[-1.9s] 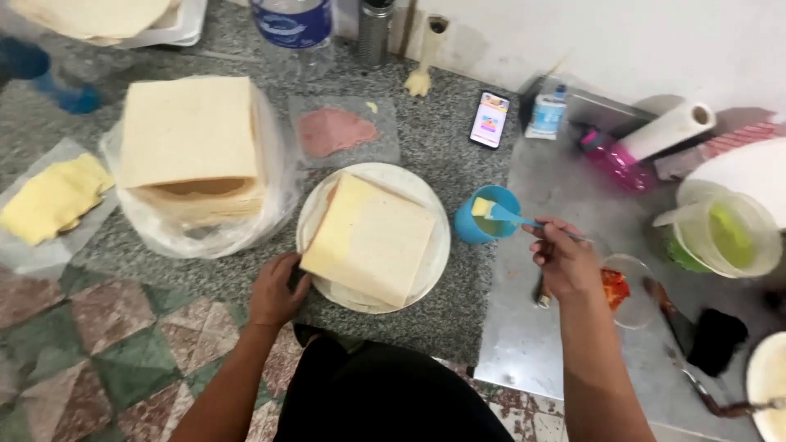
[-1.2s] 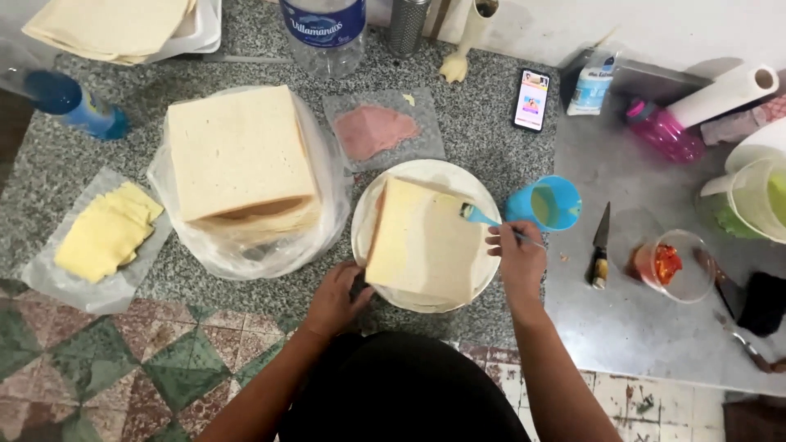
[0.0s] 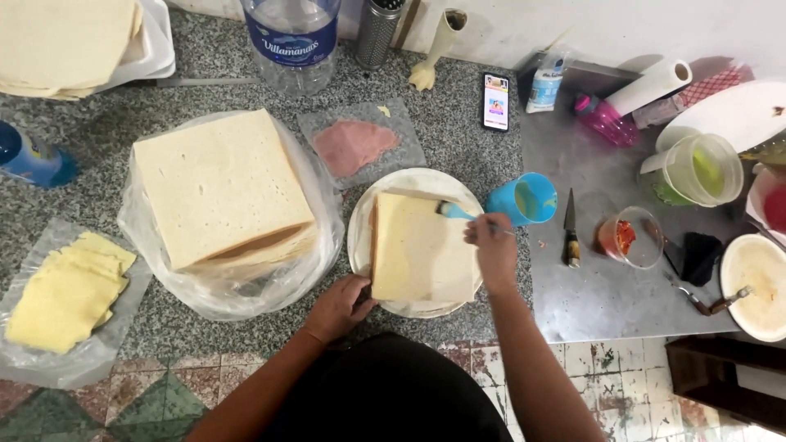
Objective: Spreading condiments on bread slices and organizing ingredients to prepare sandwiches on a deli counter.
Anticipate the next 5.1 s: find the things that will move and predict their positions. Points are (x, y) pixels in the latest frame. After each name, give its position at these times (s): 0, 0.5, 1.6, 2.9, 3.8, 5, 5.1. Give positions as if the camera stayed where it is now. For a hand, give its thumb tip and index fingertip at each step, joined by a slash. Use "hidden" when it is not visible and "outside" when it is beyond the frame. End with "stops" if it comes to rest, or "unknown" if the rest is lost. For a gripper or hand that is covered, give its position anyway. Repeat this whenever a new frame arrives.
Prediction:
blue basting brush: (464, 215) (468, 195) (470, 233) (464, 213) hidden (419, 234) (419, 221)
right hand: (482, 219)/(476, 220) (485, 196)/(483, 196) (479, 253)/(478, 244) (483, 222)/(477, 217) (538, 194)/(528, 196) (432, 248)/(430, 237) (434, 234)/(429, 226)

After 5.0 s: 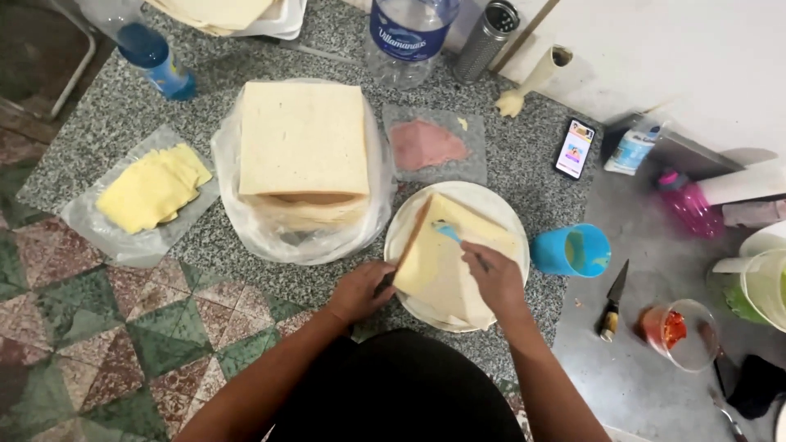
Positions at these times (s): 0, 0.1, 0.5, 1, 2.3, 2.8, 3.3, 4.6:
blue basting brush: (456, 238) (460, 226) (465, 233) (536, 265) (531, 260) (477, 219) (452, 227) (552, 263)
right hand: (463, 255)/(465, 245) (470, 243)/(468, 234) (483, 245)/(477, 239) (558, 283)/(555, 280) (544, 273)/(534, 269) (487, 231)/(482, 223) (462, 243)/(458, 233) (582, 290)/(576, 279)

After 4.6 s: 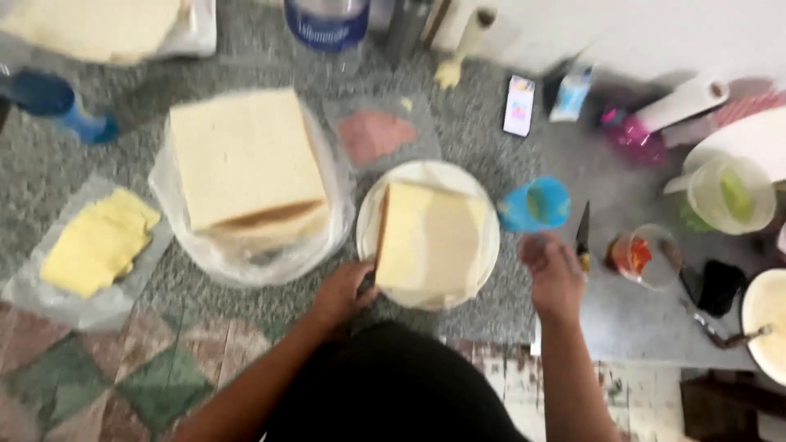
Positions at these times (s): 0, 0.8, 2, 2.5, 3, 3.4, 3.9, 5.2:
blue basting brush: (517, 223) (501, 238) (554, 204) (511, 236) (493, 254) (494, 260) (485, 282) (498, 272)
left hand: (377, 286)/(374, 265) (376, 287)/(371, 267) (387, 290)/(371, 269) (401, 293)/(378, 265) (400, 288)/(377, 264) stops
right hand: (549, 243)/(542, 233) (524, 247)/(512, 242) (593, 195)/(580, 197) (541, 238)/(537, 239) (512, 258)/(508, 259) (506, 277)/(508, 276) (501, 306)/(503, 307) (517, 269)/(512, 275)

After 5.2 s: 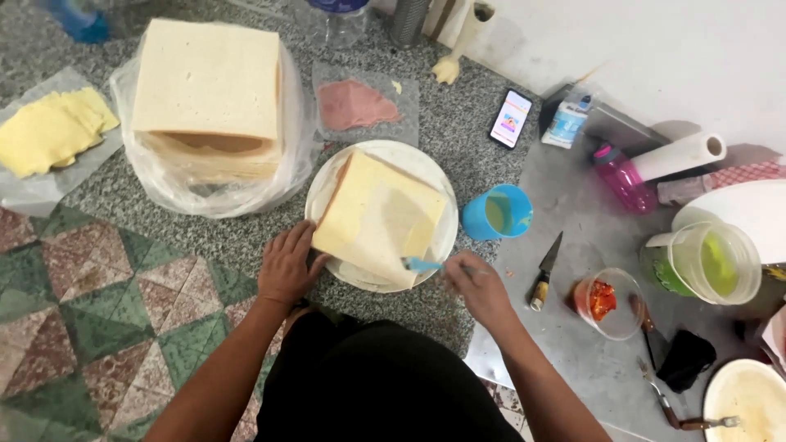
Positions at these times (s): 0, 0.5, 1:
right hand: (447, 263)/(444, 270) (456, 278)/(449, 271) (552, 256)/(548, 252)

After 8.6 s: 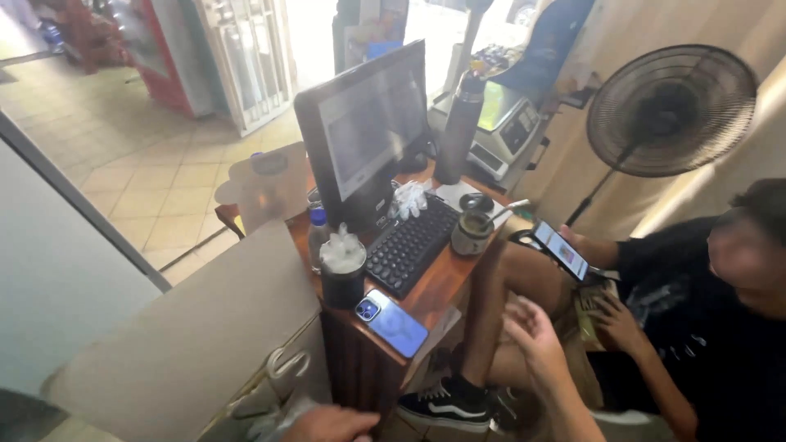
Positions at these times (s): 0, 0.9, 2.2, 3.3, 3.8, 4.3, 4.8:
mate cup with metal straw: (473, 232) (457, 242) (462, 252) (456, 259) (467, 252) (467, 260) (467, 260)
dark thermos with red spout: (458, 129) (458, 129) (462, 126) (465, 128) (460, 129) (497, 116) (556, 218)
left hand: (377, 423)/(385, 399) (471, 267)/(428, 236) (479, 268)/(443, 240) (479, 271)/(438, 246) (489, 262)/(456, 239) (450, 263)/(437, 233) (578, 179)/(572, 164)
right hand: (508, 321)/(519, 298) (480, 256)/(467, 230) (487, 72)/(474, 77) (478, 77)/(486, 78) (473, 134)/(470, 107) (504, 122)/(516, 96) (539, 239)/(566, 195)

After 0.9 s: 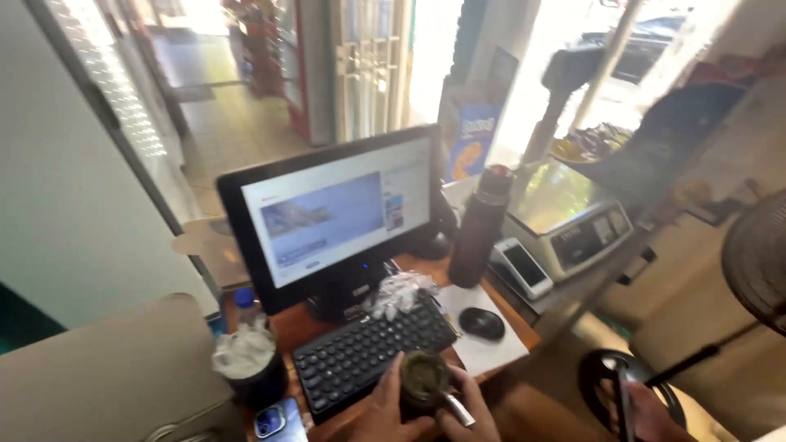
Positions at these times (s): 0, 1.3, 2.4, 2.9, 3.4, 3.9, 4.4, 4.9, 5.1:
mate cup with metal straw: (424, 379) (419, 397) (415, 402) (407, 408) (403, 420) stops
dark thermos with red spout: (479, 228) (488, 231) (481, 236) (486, 233) (525, 233) (557, 410) (535, 440) outside (547, 432)
left hand: (433, 421)/(398, 355) (428, 433)/(405, 371) (433, 434)/(401, 374) (422, 440)/(406, 381) (374, 417)/(380, 366) (555, 386)/(560, 356) (521, 401)/(537, 384) (548, 398)/(563, 388) (449, 350)/(480, 346)
right hand: (440, 414)/(439, 368) (513, 179)/(499, 182) (487, 186)/(499, 190) (476, 250)/(490, 214) (506, 250)/(540, 218) (510, 437)/(578, 383) outside/(566, 414) outside/(580, 416) outside/(572, 414)

